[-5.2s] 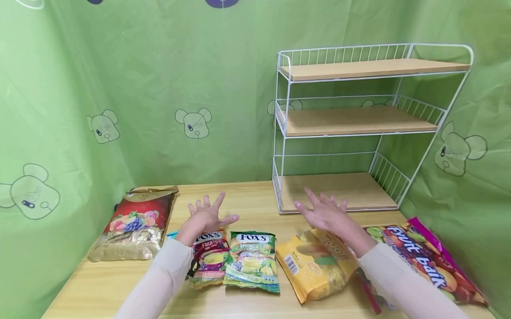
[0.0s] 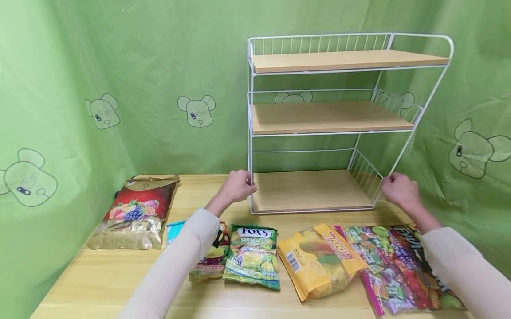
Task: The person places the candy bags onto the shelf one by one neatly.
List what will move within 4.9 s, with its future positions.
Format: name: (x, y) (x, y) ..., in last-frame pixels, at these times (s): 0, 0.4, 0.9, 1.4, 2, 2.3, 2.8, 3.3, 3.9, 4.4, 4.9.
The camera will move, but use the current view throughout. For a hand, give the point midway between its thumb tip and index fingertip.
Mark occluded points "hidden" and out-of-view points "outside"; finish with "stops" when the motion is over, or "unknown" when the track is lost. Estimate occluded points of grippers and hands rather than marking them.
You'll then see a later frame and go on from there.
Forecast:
white wire shelf with three wooden tiers: (326, 117) (304, 118) (281, 118) (270, 119) (264, 118) stops
left hand: (266, 188) (249, 188) (230, 186) (219, 186) (215, 185) (215, 184) (216, 182) (217, 172) (216, 175) stops

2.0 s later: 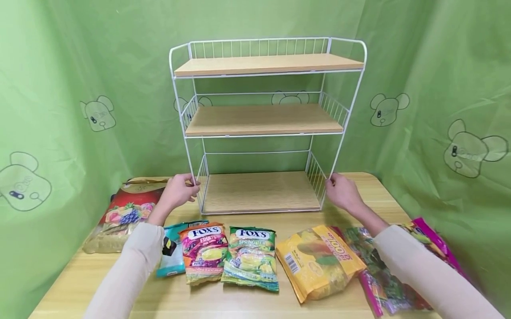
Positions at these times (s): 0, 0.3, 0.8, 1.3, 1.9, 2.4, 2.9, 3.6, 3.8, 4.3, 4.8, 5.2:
left hand: (212, 187) (213, 186) (213, 184) (214, 173) (213, 177) stops
right hand: (339, 182) (339, 182) (338, 182) (338, 183) (338, 184) (338, 184) (338, 184) (336, 189) (333, 201) (331, 234) (330, 238) (325, 235)

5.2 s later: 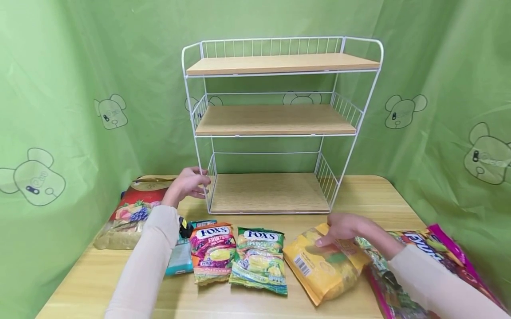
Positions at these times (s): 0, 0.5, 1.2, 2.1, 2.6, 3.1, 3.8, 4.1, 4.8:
yellow mango candy bag: (326, 261) (317, 252) (316, 245) (317, 245) (317, 245) (316, 245) (315, 245) (315, 244) (313, 238)
right hand: (335, 239) (324, 222) (324, 213) (353, 236) (351, 243) (348, 240) (345, 243) (345, 243) (334, 233)

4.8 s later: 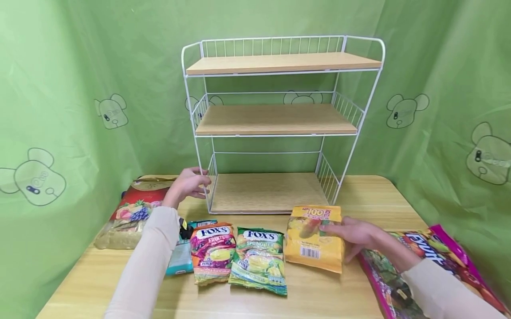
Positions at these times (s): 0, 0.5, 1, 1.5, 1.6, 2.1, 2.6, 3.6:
yellow mango candy bag: (314, 238) (314, 232) (316, 231) (317, 230) (316, 231) (315, 228) (314, 228) (312, 210)
right hand: (335, 233) (338, 221) (337, 224) (341, 219) (343, 217) (340, 215) (339, 215) (339, 194)

